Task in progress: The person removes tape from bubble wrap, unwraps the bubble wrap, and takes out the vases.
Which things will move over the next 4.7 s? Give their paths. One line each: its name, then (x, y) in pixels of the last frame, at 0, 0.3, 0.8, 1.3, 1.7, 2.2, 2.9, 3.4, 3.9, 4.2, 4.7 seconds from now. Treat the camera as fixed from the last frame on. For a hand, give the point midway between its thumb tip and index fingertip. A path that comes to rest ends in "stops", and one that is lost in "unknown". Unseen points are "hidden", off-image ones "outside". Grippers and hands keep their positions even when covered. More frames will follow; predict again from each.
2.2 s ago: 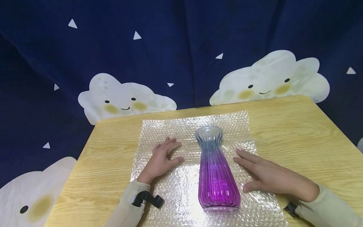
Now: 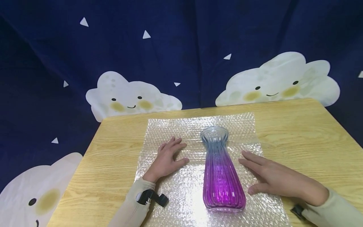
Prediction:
right hand: (244, 174) (244, 174) (244, 173) (244, 171) (243, 169) (243, 169) (236, 164) (234, 157) (232, 152) (230, 150) (226, 147)

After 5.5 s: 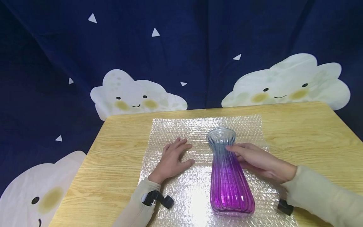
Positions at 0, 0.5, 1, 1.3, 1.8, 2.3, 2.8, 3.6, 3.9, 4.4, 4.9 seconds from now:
purple and blue ribbed glass vase: (229, 173) (229, 173) (229, 173) (228, 173) (228, 173) (229, 173) (231, 173) (235, 173) stops
right hand: (230, 148) (226, 149) (224, 147) (222, 148) (220, 150) (222, 148) (224, 146) stops

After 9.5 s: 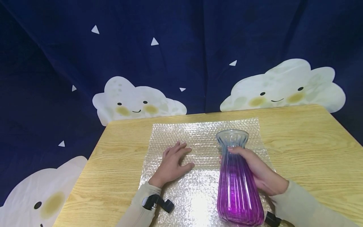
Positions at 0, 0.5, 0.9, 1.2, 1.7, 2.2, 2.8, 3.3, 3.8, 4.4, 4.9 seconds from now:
purple and blue ribbed glass vase: (238, 178) (238, 178) (238, 178) (239, 178) (240, 178) (240, 177) (242, 177) (242, 176) (243, 176) stops
right hand: (229, 148) (229, 147) (229, 146) (229, 148) (230, 147) (230, 146) (232, 146) (233, 146) (234, 144) (236, 140) (237, 141)

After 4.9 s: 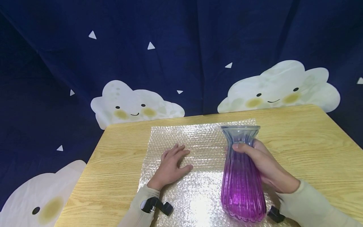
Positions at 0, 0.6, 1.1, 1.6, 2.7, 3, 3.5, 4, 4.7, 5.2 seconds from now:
purple and blue ribbed glass vase: (243, 175) (243, 174) (245, 172) (246, 169) (249, 163) (250, 162) (252, 159) (253, 157) (255, 154) (257, 151)
right hand: (234, 142) (235, 143) (238, 142) (240, 139) (243, 135) (244, 135) (247, 132) (247, 131) (250, 129) (253, 127)

